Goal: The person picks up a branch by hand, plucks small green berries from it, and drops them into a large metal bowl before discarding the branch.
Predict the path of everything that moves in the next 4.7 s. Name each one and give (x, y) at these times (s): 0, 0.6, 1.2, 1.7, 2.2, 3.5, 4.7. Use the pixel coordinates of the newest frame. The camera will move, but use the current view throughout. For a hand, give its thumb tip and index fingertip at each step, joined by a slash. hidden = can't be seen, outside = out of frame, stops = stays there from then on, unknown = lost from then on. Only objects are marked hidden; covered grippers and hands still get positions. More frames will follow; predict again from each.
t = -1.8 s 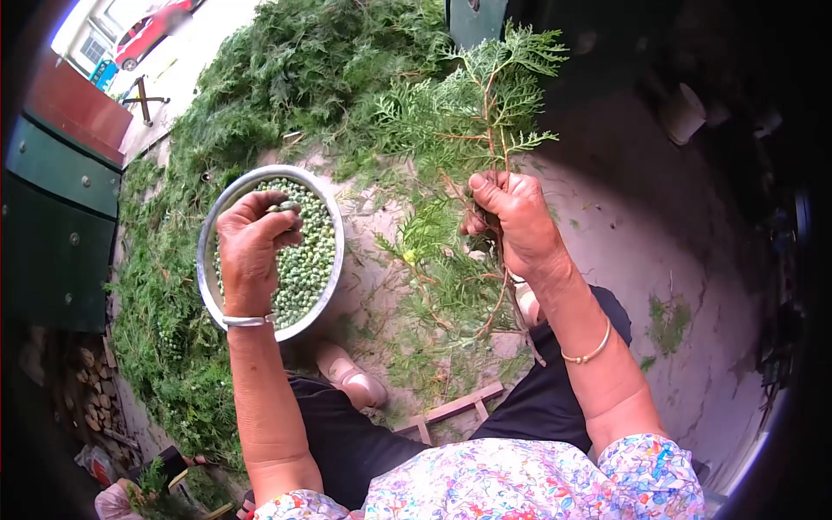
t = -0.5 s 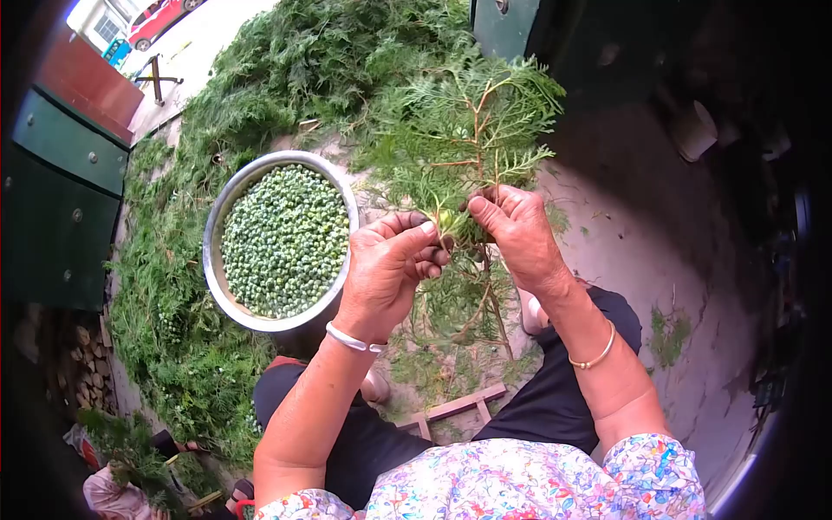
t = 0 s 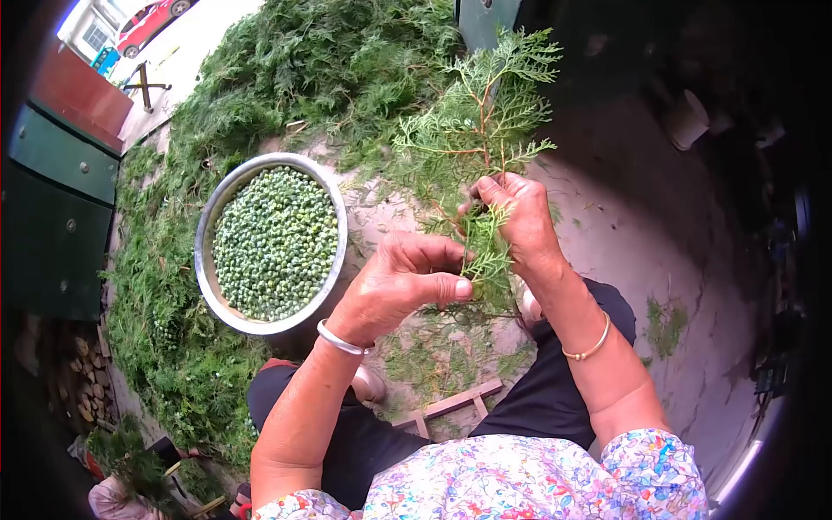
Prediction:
green cypress branch: (487, 175) (456, 184) (424, 215) (420, 226) (424, 229) (414, 235) (447, 212)
left hand: (467, 274)/(467, 259) (399, 194)/(401, 192) (440, 223)/(438, 195) (438, 216)/(439, 209) (436, 218)/(425, 219) (431, 222)/(422, 217) (426, 234)/(424, 240)
right hand: (478, 178)/(472, 190) (418, 256)/(436, 191) (459, 243)/(443, 220) (458, 254)/(432, 233) (458, 252)/(425, 230) (458, 256)/(439, 240) (470, 227)/(447, 205)

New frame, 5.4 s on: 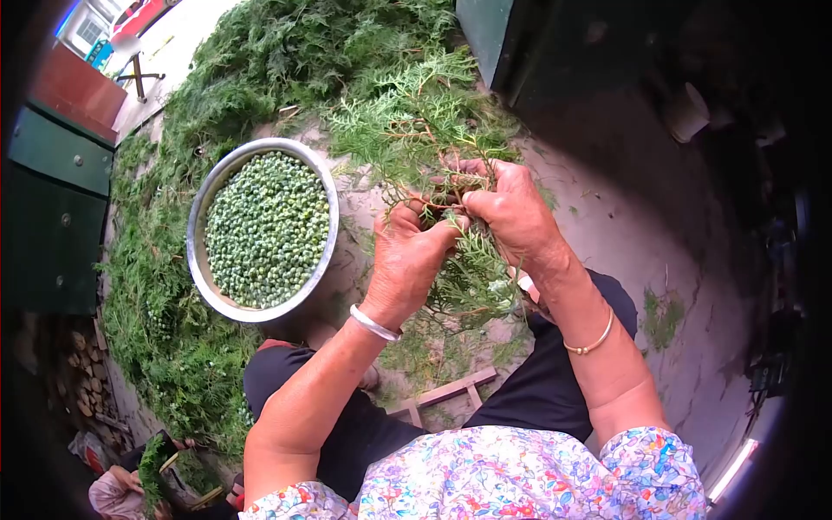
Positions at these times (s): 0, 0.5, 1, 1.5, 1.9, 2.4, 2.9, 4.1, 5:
green cypress branch: (442, 188) (444, 214) (481, 195) (495, 171) (491, 167) (488, 167) (495, 170) (498, 181) (489, 151)
left hand: (459, 215)/(460, 210) (417, 203)/(414, 190) (432, 230)/(443, 217) (433, 213)/(449, 222) (452, 221)/(461, 230) (466, 226)/(479, 216) (470, 230)/(467, 226) (206, 203)/(184, 189) (375, 196)/(381, 213)
right hand: (465, 199)/(444, 175) (439, 207)/(446, 214) (478, 168)/(476, 181) (498, 152)/(497, 159) (491, 155)/(493, 154) (488, 160)/(490, 161) (497, 155)/(500, 160) (539, 133)/(534, 149) (505, 134)/(490, 140)

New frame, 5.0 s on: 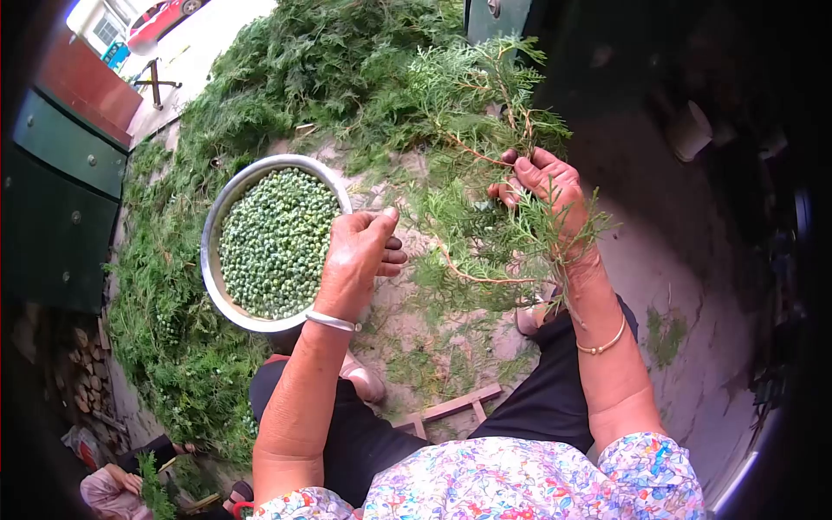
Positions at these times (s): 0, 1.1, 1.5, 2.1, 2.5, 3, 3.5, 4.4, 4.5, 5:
green cypress branch: (501, 175) (506, 188) (500, 192) (549, 185) (583, 186) (596, 194) (584, 195) (617, 194) (622, 194) (588, 198)
left hand: (396, 214)/(400, 230) (427, 236)/(437, 206) (438, 249)/(445, 215) (429, 236)/(433, 231) (433, 240)/(434, 241) (473, 276)/(482, 248) (467, 242)/(472, 219) (483, 292)/(484, 295) (482, 307)/(484, 309) (482, 251)/(492, 251)
right hand: (515, 160)/(501, 165) (533, 160)/(528, 159) (524, 162)/(517, 163) (561, 146)/(558, 153) (607, 143)/(604, 153) (618, 151)/(613, 155) (599, 154)/(599, 167) (637, 157)/(635, 161) (639, 158)/(637, 163) (607, 153)/(600, 159)

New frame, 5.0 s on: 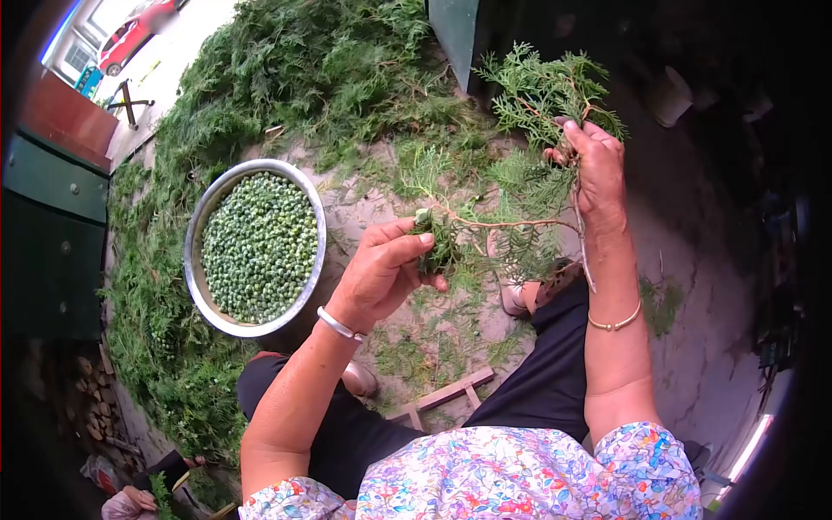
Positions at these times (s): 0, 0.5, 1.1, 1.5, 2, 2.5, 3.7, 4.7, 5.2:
green cypress branch: (546, 169) (539, 164) (535, 165) (539, 168) (563, 145) (585, 119) (437, 193) (459, 171) (444, 163)
handful of green berries: (434, 244) (451, 234) (415, 221) (424, 231) (375, 208) (368, 191) (406, 208) (309, 190) hidden
left hand: (433, 237)/(444, 235) (443, 208)/(452, 213) (411, 183)/(418, 194) (440, 196)/(437, 206) (365, 172)/(367, 185) (349, 168)/(365, 172) (401, 181)/(408, 185) (275, 169)/(304, 166) (186, 230)/(174, 224)
right hand: (566, 120)/(559, 127) (567, 126)/(552, 122) (563, 127)/(547, 120) (549, 129)/(539, 131) (580, 116)/(571, 116) (568, 127)/(568, 129) (418, 190)/(422, 185) (475, 147)/(491, 103) (471, 135)/(459, 133)

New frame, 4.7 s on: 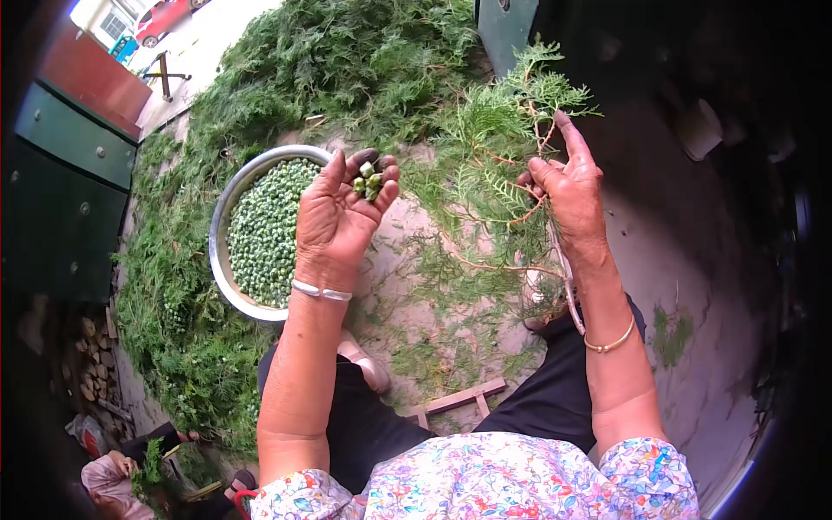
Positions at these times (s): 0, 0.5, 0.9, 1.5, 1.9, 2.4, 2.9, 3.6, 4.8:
green cypress branch: (514, 182) (504, 173) (482, 159) (485, 153) (450, 177) (435, 179) (475, 193) (485, 196) (507, 205)
left hand: (336, 154)/(365, 156) (226, 204)/(213, 197) (359, 186)/(366, 178) (440, 190)/(428, 168) (475, 209)/(454, 185) (434, 187)/(433, 173) (466, 202)/(472, 202) (485, 216)/(489, 223) (491, 216)/(481, 225)
right hand: (532, 161)/(549, 121) (534, 150)/(521, 146) (511, 167)/(502, 166) (473, 205)/(465, 203) (476, 212)/(481, 213) (516, 154)/(525, 165) (503, 173)/(517, 154) (494, 176)/(508, 160) (569, 136)/(565, 155)

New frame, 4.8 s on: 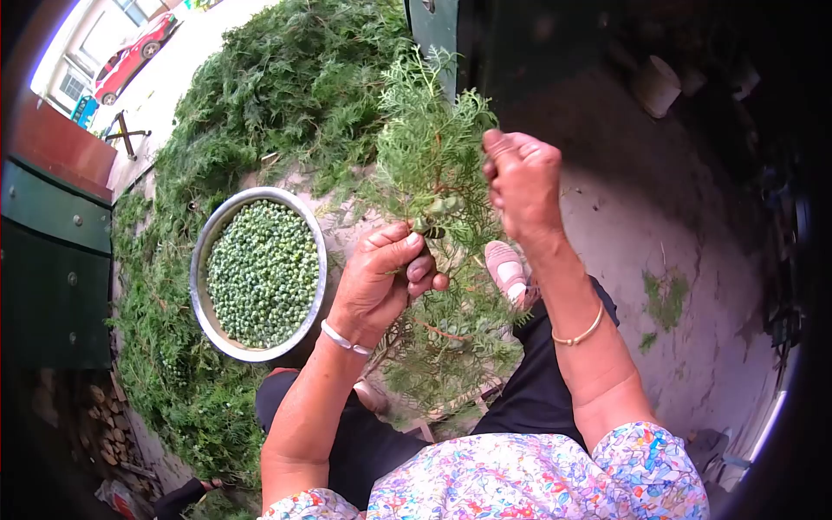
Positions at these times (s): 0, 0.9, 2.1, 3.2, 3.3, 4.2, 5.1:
green cypress branch: (433, 221) (412, 214) (401, 231) (372, 255) (368, 263) (287, 245) (383, 221)
handful of green berries: hidden (449, 197) (433, 213) (405, 226) (346, 239) hidden hidden
left hand: (418, 235)/(410, 246) (405, 231)/(410, 233) (412, 231)/(420, 232) (382, 240)/(382, 245) (378, 245)/(375, 251) (283, 226)/(289, 235) (322, 203)/(335, 215)
right hand: (490, 133)/(490, 153) (413, 208)/(428, 198) (420, 217)/(410, 214) (392, 206)/(380, 205) (343, 220)/(328, 210) (390, 234)/(396, 253) (402, 231)/(397, 219)

